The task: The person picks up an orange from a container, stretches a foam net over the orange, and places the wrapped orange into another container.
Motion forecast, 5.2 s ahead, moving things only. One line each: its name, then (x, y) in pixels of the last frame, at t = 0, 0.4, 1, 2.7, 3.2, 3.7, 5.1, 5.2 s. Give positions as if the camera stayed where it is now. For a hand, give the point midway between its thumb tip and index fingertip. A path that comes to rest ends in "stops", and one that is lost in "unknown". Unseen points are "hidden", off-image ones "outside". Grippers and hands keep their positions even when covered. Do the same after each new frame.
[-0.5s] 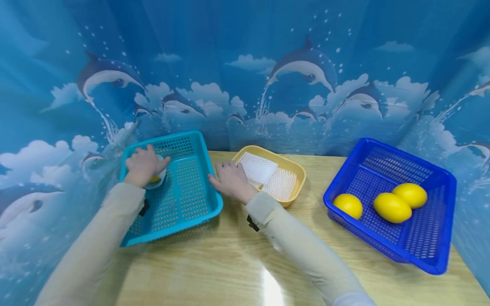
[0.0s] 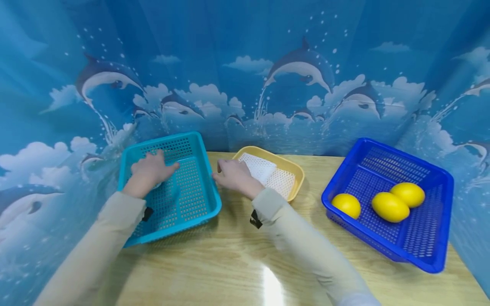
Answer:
orange: (390, 207) (390, 207) (390, 207) (390, 207) hidden hidden (377, 198) (375, 198)
left hand: (168, 157) (183, 167) (223, 178) (329, 198) stops
right hand: (215, 173) (230, 172) (266, 172) (367, 204) unknown

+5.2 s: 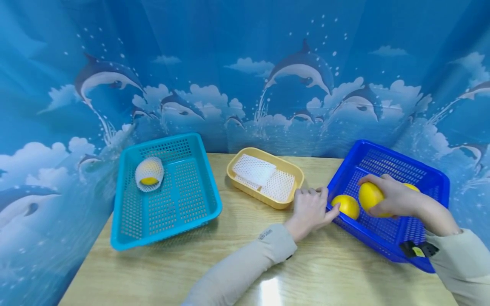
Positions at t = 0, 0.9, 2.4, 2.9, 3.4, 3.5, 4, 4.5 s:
orange: (375, 198) (354, 206) (276, 233) (273, 237) (273, 240) stops
left hand: (329, 199) (324, 203) (278, 230) (275, 235) (276, 240) stops
right hand: (362, 200) (341, 204) (272, 236) (273, 242) (277, 239) (277, 237) (280, 226) (278, 194)

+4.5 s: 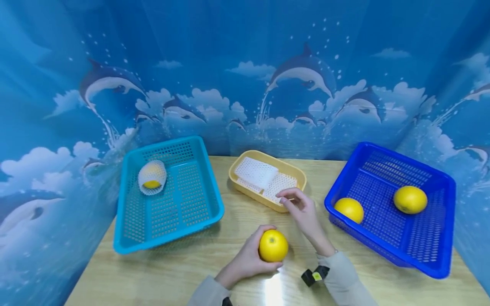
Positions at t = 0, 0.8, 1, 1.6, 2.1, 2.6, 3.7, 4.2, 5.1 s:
white foam net sleeve: (256, 173) (256, 173) (256, 173) (255, 170) (258, 169) (263, 161) (280, 183) (278, 203) (279, 255)
left hand: (278, 246) (279, 246) (279, 246) (279, 245) (278, 245) (278, 245) (273, 236) (255, 225) (261, 237)
right hand: (280, 197) (265, 179) (262, 181) (267, 182) (272, 178) (279, 174) (295, 209) (292, 236) (288, 239)

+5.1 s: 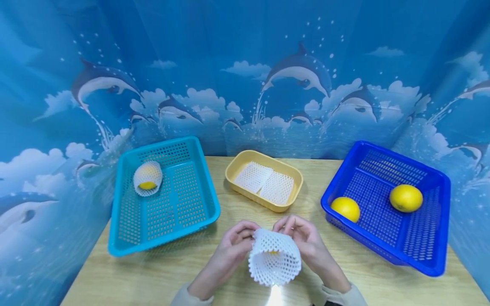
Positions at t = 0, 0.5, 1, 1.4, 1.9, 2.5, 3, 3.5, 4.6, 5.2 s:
orange: (270, 249) (270, 249) (270, 249) (270, 249) (270, 249) (269, 245) (268, 244) stops
white foam net sleeve: (274, 256) (260, 254) (279, 266) (269, 260) (270, 248) (270, 248) (270, 246) stops
left hand: (257, 237) (251, 233) (257, 244) (244, 236) (245, 233) (252, 233) (254, 235) (261, 232) (271, 240) (273, 243)
right hand: (284, 239) (283, 245) (286, 230) (279, 239) (285, 233) (284, 232) (281, 231) (282, 232) (275, 227) (276, 229)

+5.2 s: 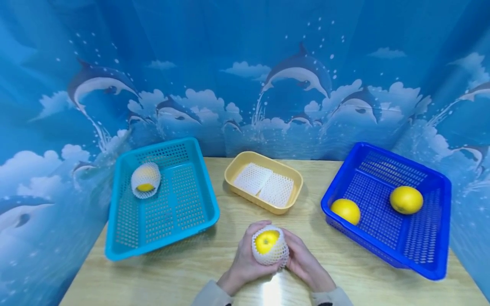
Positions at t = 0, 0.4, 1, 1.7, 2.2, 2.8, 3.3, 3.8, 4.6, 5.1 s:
orange: (268, 244) (267, 244) (262, 237) (263, 239) (265, 241) (268, 240) (266, 241) (270, 237) stops
left hand: (273, 246) (271, 244) (267, 238) (264, 234) (263, 233) (268, 235) (261, 230) (259, 230) (259, 227) (258, 224)
right hand: (276, 232) (277, 231) (277, 232) (281, 233) (277, 232) (280, 231) (278, 232) (281, 230) (286, 228) (286, 228)

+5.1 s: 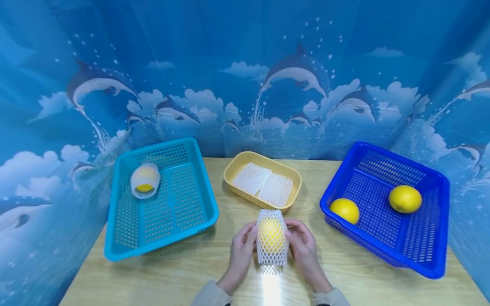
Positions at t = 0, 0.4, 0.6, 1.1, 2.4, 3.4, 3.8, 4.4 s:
orange: (271, 235) (268, 235) (265, 237) (257, 238) (194, 218) (168, 164) (172, 165) (177, 175)
white foam net sleeve: (272, 237) (269, 239) (267, 240) (258, 242) (195, 222) (169, 166) (173, 168) (178, 177)
left hand: (258, 223) (261, 225) (265, 228) (261, 231) (197, 211) (169, 156) (166, 157) (170, 166)
right hand: (285, 228) (281, 228) (276, 229) (270, 224) (215, 194) (212, 194) stops

